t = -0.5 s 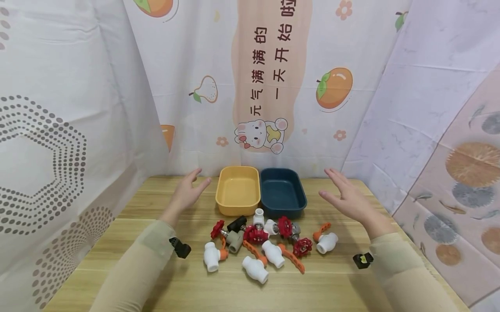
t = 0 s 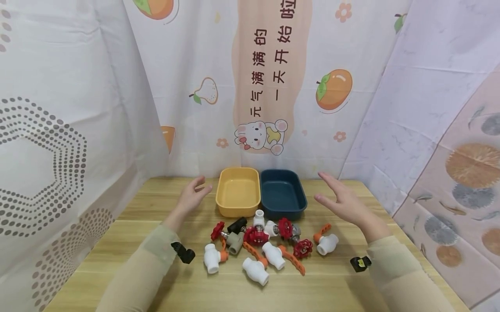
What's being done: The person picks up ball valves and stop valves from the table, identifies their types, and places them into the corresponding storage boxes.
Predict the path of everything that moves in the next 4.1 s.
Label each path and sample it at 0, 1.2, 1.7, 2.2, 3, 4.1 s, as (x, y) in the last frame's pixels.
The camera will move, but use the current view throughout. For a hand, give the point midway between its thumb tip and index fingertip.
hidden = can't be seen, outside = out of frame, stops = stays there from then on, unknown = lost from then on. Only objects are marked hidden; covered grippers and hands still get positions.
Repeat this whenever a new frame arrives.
left hand: (205, 181) (213, 195) stops
right hand: (317, 185) (305, 197) (299, 207) (292, 219) (281, 229) (276, 232)

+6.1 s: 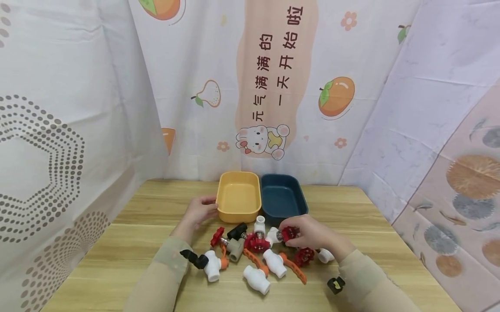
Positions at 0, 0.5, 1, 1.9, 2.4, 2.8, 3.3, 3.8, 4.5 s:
white stop valve with red handwheel: (281, 235) (283, 233) (288, 230) (295, 215) (296, 203) (295, 197) (289, 194) (286, 192) (283, 197)
right hand: (280, 240) (284, 239) (290, 235) (297, 220) (297, 207) (296, 200) (289, 196) (285, 195) (283, 199)

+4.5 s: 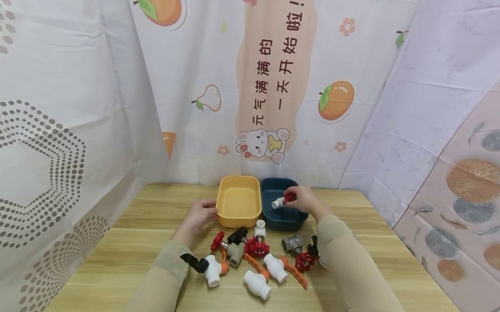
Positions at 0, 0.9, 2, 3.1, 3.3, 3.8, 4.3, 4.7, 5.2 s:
white stop valve with red handwheel: (284, 200) (287, 212) stops
right hand: (284, 202) (281, 199) (290, 199) (301, 213) (302, 217) (303, 228) (303, 239) (301, 248) (299, 252)

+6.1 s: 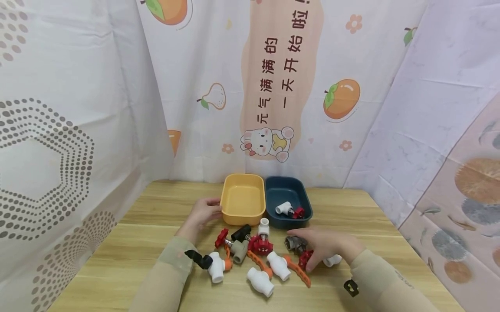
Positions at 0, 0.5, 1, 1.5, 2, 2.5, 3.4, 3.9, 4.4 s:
gray stop valve with red handwheel: (301, 250) (301, 250) (300, 250) (299, 250) (300, 250) (300, 250) (303, 248) (304, 244) (307, 237)
right hand: (296, 254) (295, 255) (294, 258) (293, 258) (296, 258) (296, 260) (298, 254) (297, 249) (300, 239)

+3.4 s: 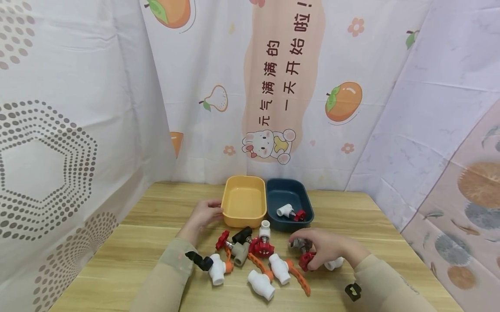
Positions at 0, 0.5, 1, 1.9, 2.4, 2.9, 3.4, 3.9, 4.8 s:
gray stop valve with red handwheel: (304, 250) (305, 247) (308, 239) (315, 226) (317, 221) (316, 214) (313, 206) (306, 197) (292, 191)
right hand: (299, 257) (298, 252) (301, 242) (309, 228) (310, 223) (309, 215) (306, 205) (299, 196) (287, 190)

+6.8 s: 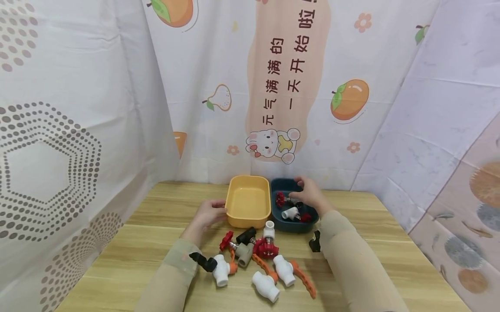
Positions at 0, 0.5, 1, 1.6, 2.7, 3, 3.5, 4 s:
right hand: (291, 188) (292, 188) (294, 186) (296, 186) (294, 191) (291, 196) (287, 203) (280, 214)

